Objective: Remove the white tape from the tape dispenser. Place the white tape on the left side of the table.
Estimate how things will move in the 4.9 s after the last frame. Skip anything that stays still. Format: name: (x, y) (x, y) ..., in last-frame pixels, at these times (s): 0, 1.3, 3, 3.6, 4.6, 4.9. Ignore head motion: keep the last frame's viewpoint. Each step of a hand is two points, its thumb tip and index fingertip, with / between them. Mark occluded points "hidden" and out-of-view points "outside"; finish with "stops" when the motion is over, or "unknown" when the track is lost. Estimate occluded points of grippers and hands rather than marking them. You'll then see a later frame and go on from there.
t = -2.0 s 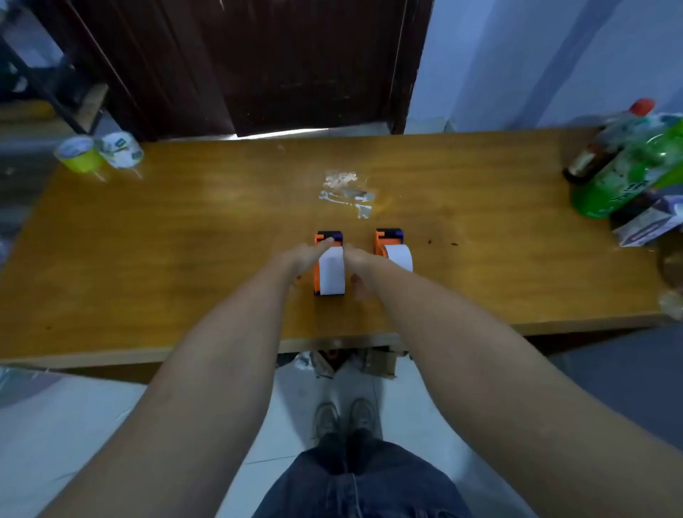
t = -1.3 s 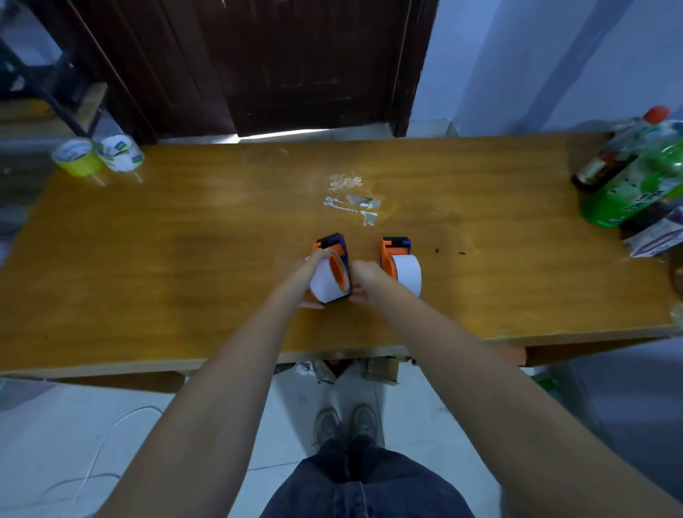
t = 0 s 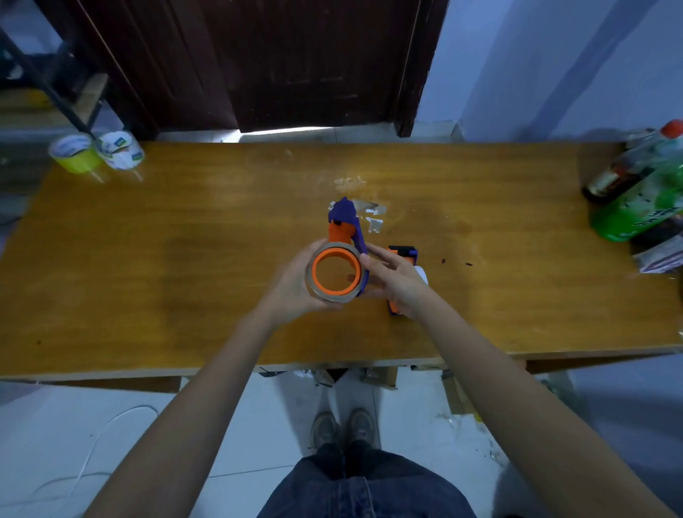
orange and blue tape dispenser: (343, 246) (345, 244) (340, 284) (349, 279) stops
white tape roll with green core: (336, 272) (335, 268) (332, 256) (338, 268) (188, 282) (92, 293)
left hand: (349, 308)/(337, 237) (335, 303)/(327, 240) (345, 279)/(319, 242) (354, 298)/(333, 248) (154, 292)/(160, 289) (48, 302)/(66, 296)
right hand: (359, 259)/(360, 244) (366, 268)/(361, 248) (355, 290)/(354, 291) (361, 296)/(356, 309) (204, 278)/(212, 278) (101, 289)/(128, 290)

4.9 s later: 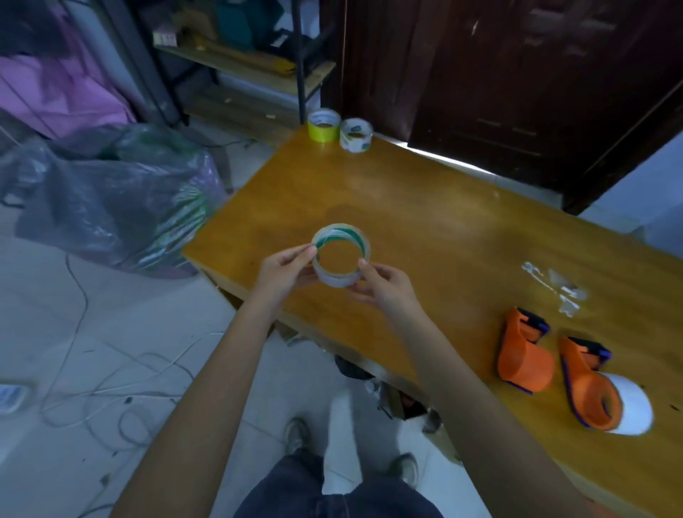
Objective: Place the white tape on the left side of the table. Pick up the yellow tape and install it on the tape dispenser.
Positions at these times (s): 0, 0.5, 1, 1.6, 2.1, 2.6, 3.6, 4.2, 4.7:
white tape roll with green core: (340, 255) (295, 213) (291, 181) (298, 169) (305, 165) (301, 159) (322, 122) stops
yellow tape roll: (323, 126) (323, 126) (323, 126) (323, 126) (323, 126) (323, 124) (343, 107) (343, 160) (378, 223)
left hand: (315, 248)/(317, 246) (264, 198)/(269, 202) (266, 161)/(268, 166) (273, 147)/(277, 151) (284, 140)/(288, 147) (285, 176)/(293, 162) (316, 132)/(322, 117) (325, 137)/(329, 144) (361, 196)/(370, 201)
right hand: (357, 258)/(359, 264) (298, 209)/(302, 220) (296, 171)/(300, 182) (299, 157)/(302, 168) (307, 152)/(309, 164) (319, 137)/(321, 118) (343, 111)/(341, 114) (348, 149)/(370, 161) (374, 225)/(379, 236)

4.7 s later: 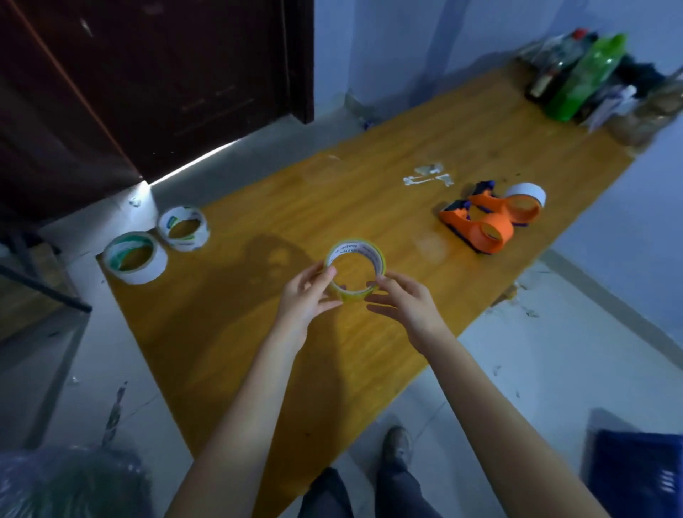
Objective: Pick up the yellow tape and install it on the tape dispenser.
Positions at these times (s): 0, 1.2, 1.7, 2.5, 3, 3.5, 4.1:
orange and blue tape dispenser: (475, 228) (475, 228) (475, 228) (467, 227) (457, 238) (449, 238) (458, 235)
yellow tape roll: (354, 270) (529, 239) (516, 213) (512, 209) (503, 211) (484, 236) (473, 244)
left hand: (333, 270)/(327, 264) (533, 235)/(523, 234) (520, 212)/(510, 211) (499, 215)/(473, 221) (486, 222)/(462, 234) (464, 239)/(455, 247) (469, 233)/(462, 243)
right hand: (376, 275)/(374, 277) (568, 239)/(551, 238) (550, 207)/(534, 209) (544, 203)/(528, 207) (531, 204)/(524, 207) (512, 222)/(499, 227) (508, 229)/(491, 228)

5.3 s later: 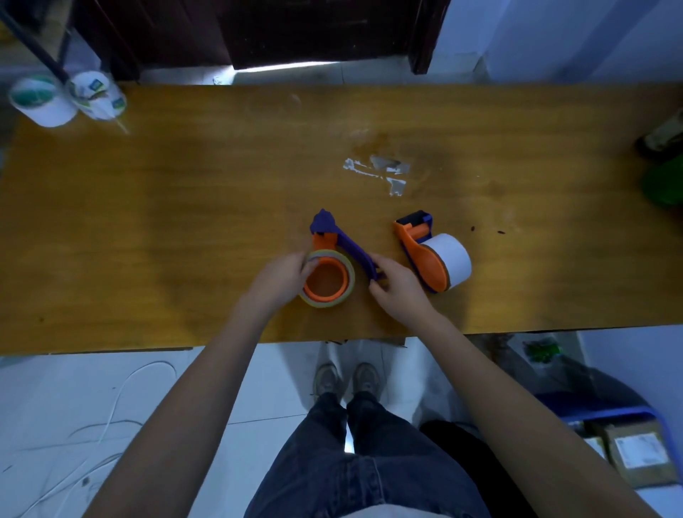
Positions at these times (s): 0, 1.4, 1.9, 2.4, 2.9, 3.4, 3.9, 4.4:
orange and blue tape dispenser: (333, 254) (358, 247) (364, 251) (366, 263) (360, 261) (372, 258) (359, 259) (366, 263)
yellow tape roll: (326, 279) (344, 261) (354, 264) (356, 268) (362, 283) (376, 286) (373, 287) (386, 300)
left hand: (319, 257)/(308, 275) (345, 304)/(324, 261) (354, 282)/(346, 287) (355, 273)/(352, 265) (345, 253)/(357, 266) (336, 228)/(346, 219) (312, 191)/(325, 182) (301, 191)/(304, 186)
right hand: (370, 281)/(365, 250) (352, 270)/(355, 266) (354, 277)/(350, 273) (354, 284)/(350, 282) (357, 292)/(351, 281) (376, 292)/(367, 268) (363, 280)/(361, 260) (368, 291)/(367, 265)

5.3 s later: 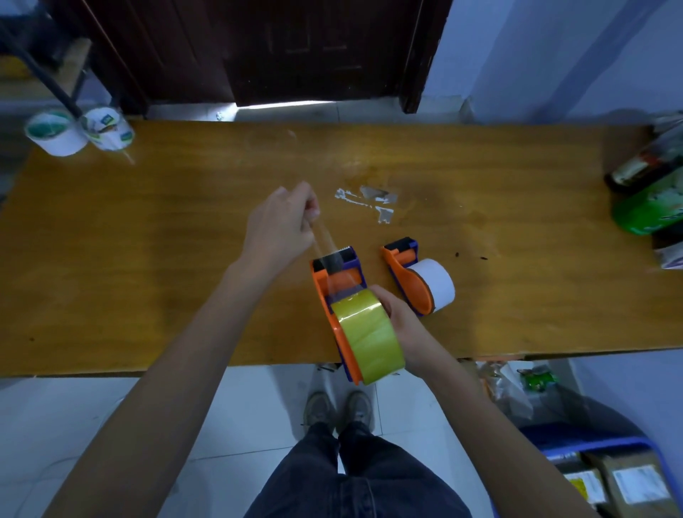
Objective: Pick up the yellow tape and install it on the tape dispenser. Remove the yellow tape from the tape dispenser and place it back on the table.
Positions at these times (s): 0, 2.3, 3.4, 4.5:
orange and blue tape dispenser: (347, 301) (336, 291) (336, 272) (344, 274)
yellow tape roll: (367, 335) (367, 321) (343, 308) (345, 309)
orange and blue tape dispenser: (409, 276) (409, 276) (409, 276) (410, 262)
left hand: (302, 211)/(310, 205) (330, 268)/(353, 273) (333, 275)/(316, 256) (449, 276)/(400, 261)
right hand: (348, 333)/(351, 312) (359, 290)/(353, 296) (359, 284)/(357, 279) (459, 281)/(448, 286)

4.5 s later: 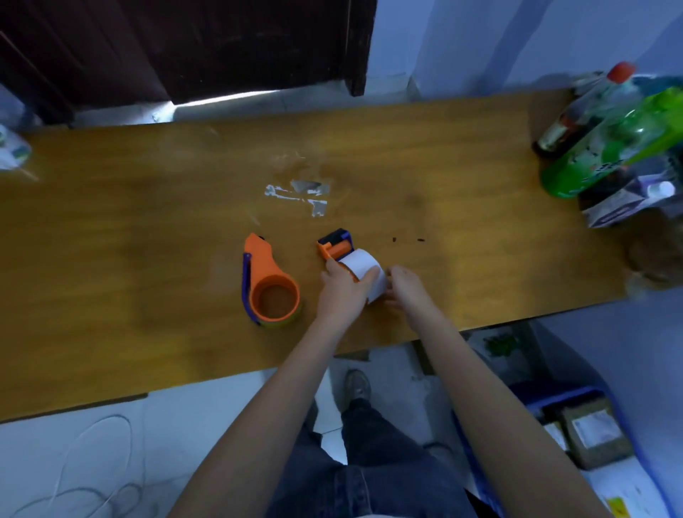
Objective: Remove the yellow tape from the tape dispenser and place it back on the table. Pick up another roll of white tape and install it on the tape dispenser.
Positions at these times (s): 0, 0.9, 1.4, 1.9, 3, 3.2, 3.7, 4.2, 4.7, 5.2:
orange and blue tape dispenser: (341, 254) (364, 243) (365, 232) (366, 235) (360, 257) (354, 261) (353, 269) stops
white tape roll with printed core: (364, 274) (357, 268) (359, 258) (363, 257) (335, 248) (336, 254) (342, 269) (310, 261) (188, 313) outside
left hand: (377, 265)/(332, 255) (353, 263)/(352, 249) (381, 288)/(354, 228) (377, 289)/(345, 227) (362, 277)/(314, 228) (360, 283)/(320, 229) (364, 301)/(328, 250) (341, 288)/(287, 239) (164, 330)/(162, 325) outside
right hand: (391, 267)/(386, 274) (376, 260)/(374, 248) (383, 253)/(381, 235) (392, 257)/(380, 243) (373, 277)/(366, 264) (363, 280)/(360, 272) (362, 287)/(364, 289) (332, 251)/(327, 248) (210, 302)/(211, 287) outside/(37, 354)

